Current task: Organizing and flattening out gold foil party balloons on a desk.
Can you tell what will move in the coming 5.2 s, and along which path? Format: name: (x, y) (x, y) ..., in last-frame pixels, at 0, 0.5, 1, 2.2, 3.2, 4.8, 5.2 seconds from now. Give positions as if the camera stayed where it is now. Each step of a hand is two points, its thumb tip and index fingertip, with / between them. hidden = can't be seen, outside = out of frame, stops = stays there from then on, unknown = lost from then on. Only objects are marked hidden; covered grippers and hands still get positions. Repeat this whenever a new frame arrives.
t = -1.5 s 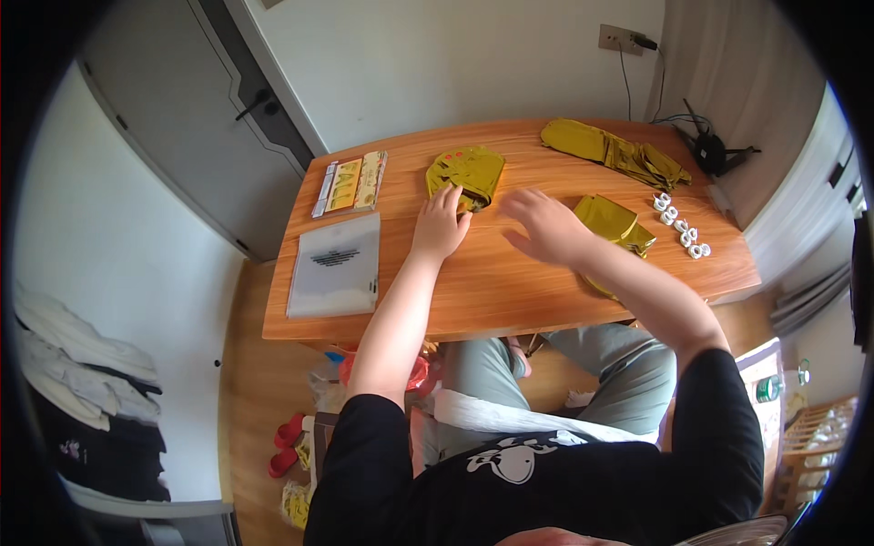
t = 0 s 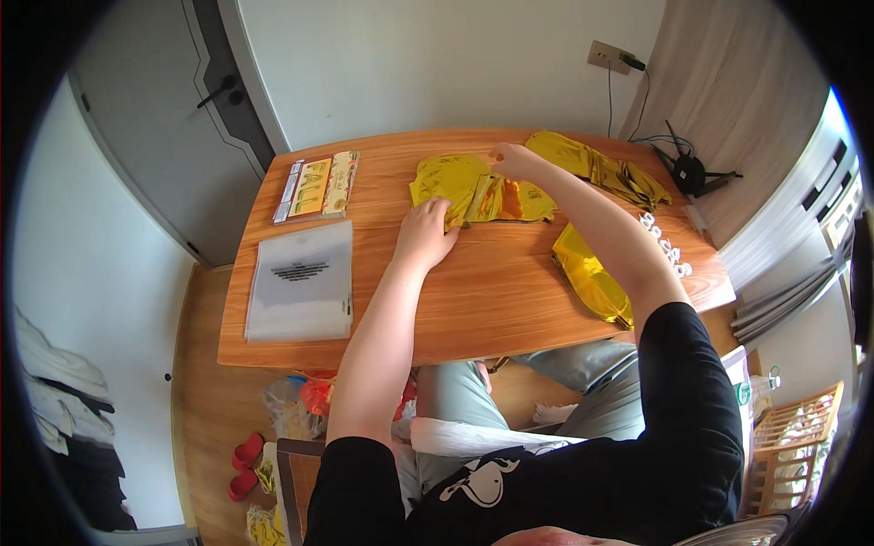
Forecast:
gold foil F balloon stack: (475, 191) (477, 185) (471, 186) (473, 187) (483, 186) (407, 208) (449, 196)
single gold foil F balloon: hidden hidden hidden hidden hidden (394, 269) (416, 263)
left hand: (453, 227)/(445, 204) (466, 226)/(463, 201) (468, 232)/(461, 199) (467, 230)/(460, 196) (476, 227)/(462, 176) (341, 174)/(340, 179) (387, 156)/(351, 154)
right hand: (491, 170)/(492, 165) (472, 155)/(483, 163) (461, 151)/(459, 150) (461, 157)/(469, 163) (452, 138)/(448, 138) (437, 300)/(434, 279) (444, 287)/(452, 270)

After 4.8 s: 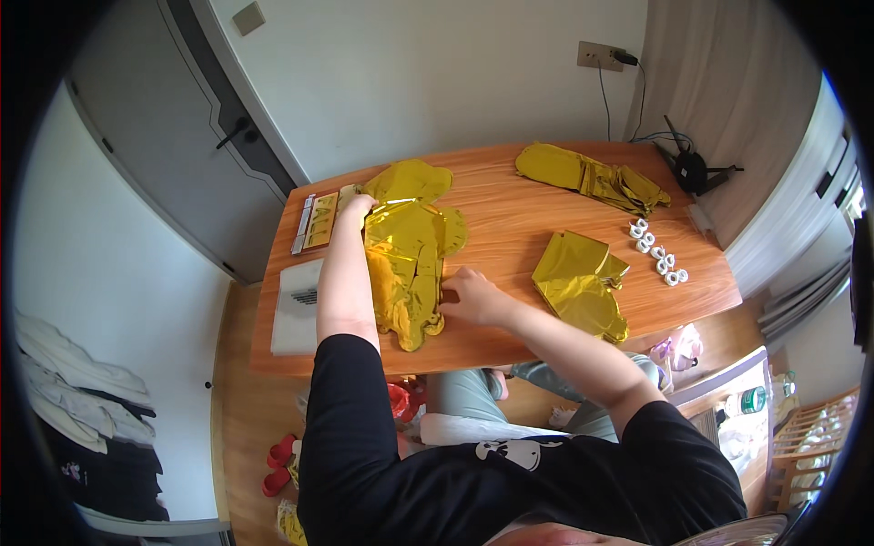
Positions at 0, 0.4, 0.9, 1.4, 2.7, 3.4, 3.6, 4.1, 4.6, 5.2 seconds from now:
gold foil F balloon stack: (407, 239) (432, 227) (441, 227) (417, 243) stops
single gold foil F balloon: (410, 284) (430, 279) (438, 285) (509, 177) (482, 229) (476, 234) (473, 233) (470, 237) (533, 145) (457, 234)
left hand: (377, 200)/(378, 204) (413, 185)/(385, 183) (440, 245)/(423, 224) (443, 268)/(425, 244) (422, 265)/(418, 238) (442, 309)/(421, 274) (440, 304)/(420, 274) (434, 301)/(418, 276) (442, 299)/(420, 276) (430, 305)/(411, 277)
right hand: (444, 311)/(446, 293) (452, 300)/(462, 285) (454, 266)/(454, 271) (566, 140)/(555, 136) (433, 271)/(430, 272) (463, 301)/(464, 296) (460, 295)/(461, 290) (495, 214)/(480, 195) (574, 25)/(571, 23) (454, 305)/(450, 286)

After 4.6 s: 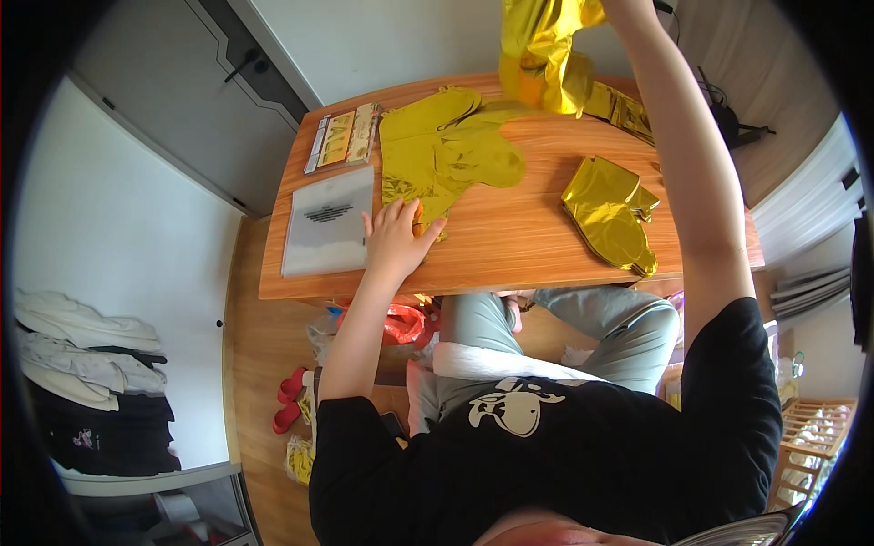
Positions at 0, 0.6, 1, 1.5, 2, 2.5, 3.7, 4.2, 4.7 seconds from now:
single gold foil F balloon: (544, 52) (455, 151) (448, 161) (462, 163) (462, 165) (457, 169) (439, 175) (436, 175) (425, 178)
left hand: (441, 224)/(415, 200) (428, 231)/(404, 201) (428, 242)/(402, 203) (432, 239)/(392, 200) (438, 240)/(411, 210) (434, 238)/(410, 210) (436, 271)/(414, 244) (429, 236)/(396, 213) (418, 230)/(392, 210)
right hand: outside (455, 229)/(450, 208) (440, 223)/(437, 188) (517, 116)/(532, 106) (543, 113)/(539, 101) (542, 118)/(544, 99) (446, 91)/(441, 73) (472, 171)/(468, 141) (430, 179)/(436, 150)

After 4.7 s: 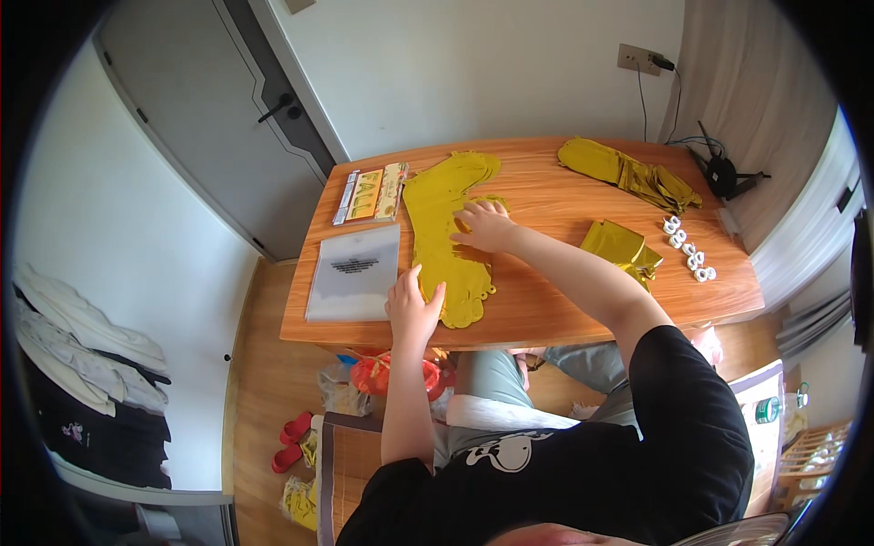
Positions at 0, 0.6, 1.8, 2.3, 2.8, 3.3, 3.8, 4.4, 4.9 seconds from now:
gold foil F balloon stack: (434, 232) (434, 232) (441, 218) (444, 218) (440, 212) stops
single gold foil F balloon: (448, 239) (448, 230) (447, 218) (449, 217) (444, 211) (436, 220) (449, 206) (471, 212) (471, 212)
left hand: (441, 287)/(418, 267) (474, 305)/(429, 260) (463, 288)/(412, 239) (467, 289)/(425, 243) (457, 275)/(421, 238) (467, 275)/(428, 245) (472, 274)/(435, 246) (444, 257)/(420, 237) (600, 344)/(614, 296)
right hand: (453, 240)/(459, 212) (497, 247)/(472, 197) (480, 243)/(465, 194) (480, 243)/(460, 194) (476, 233)/(461, 188) (423, 212)/(419, 206) (445, 187)/(441, 163) (689, 201)/(691, 200) (627, 344)/(641, 304)

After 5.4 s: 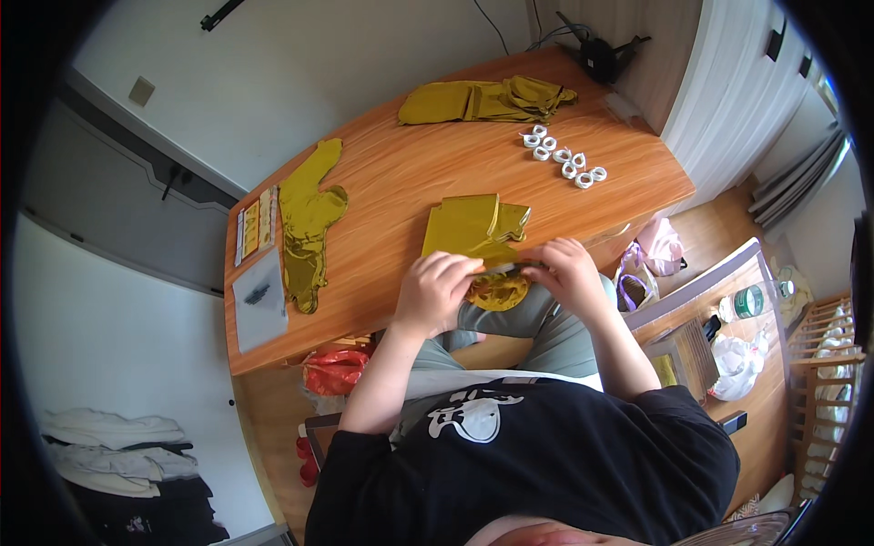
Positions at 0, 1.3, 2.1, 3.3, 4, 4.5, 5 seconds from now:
gold foil A balloon: (478, 243) (384, 202) (452, 235) (462, 231) stops
single gold foil L balloon: (533, 97) (533, 97) (533, 97) (525, 102) (535, 98) (536, 101) (474, 43)
gold foil L balloon stack: (468, 101) (468, 101) (468, 101) (468, 101) (487, 100) (478, 101) (478, 101)
left hand: (471, 272)/(477, 258) (327, 185)/(334, 181) (360, 240)/(338, 219) (465, 120)/(458, 104) unknown
right hand: (529, 276)/(524, 255) (440, 193)/(428, 185) (540, 251)/(533, 228) (521, 109)/(516, 89) (550, 59)/(553, 50) (532, 94)/(534, 88) (468, 13)/(476, 14)

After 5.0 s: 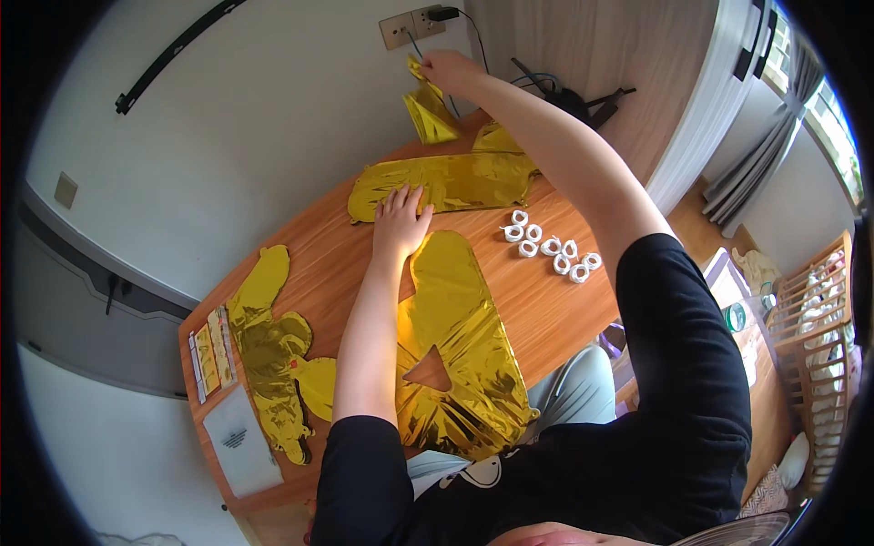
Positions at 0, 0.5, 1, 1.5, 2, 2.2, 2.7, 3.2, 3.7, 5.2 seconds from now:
single gold foil L balloon: (429, 109) (395, 103) (388, 125) (389, 146) (397, 112) (406, 72) (405, 66) (408, 109) (447, 181) (460, 176)
right hand: (420, 72)/(429, 71) (394, 107)/(393, 102) (392, 121)/(392, 122) (399, 104)/(400, 102) (421, 91)/(421, 94) (434, 77)/(435, 77) (431, 88)/(429, 86) (463, 69)/(447, 69) (512, 154)/(504, 132) (522, 155)/(546, 153)

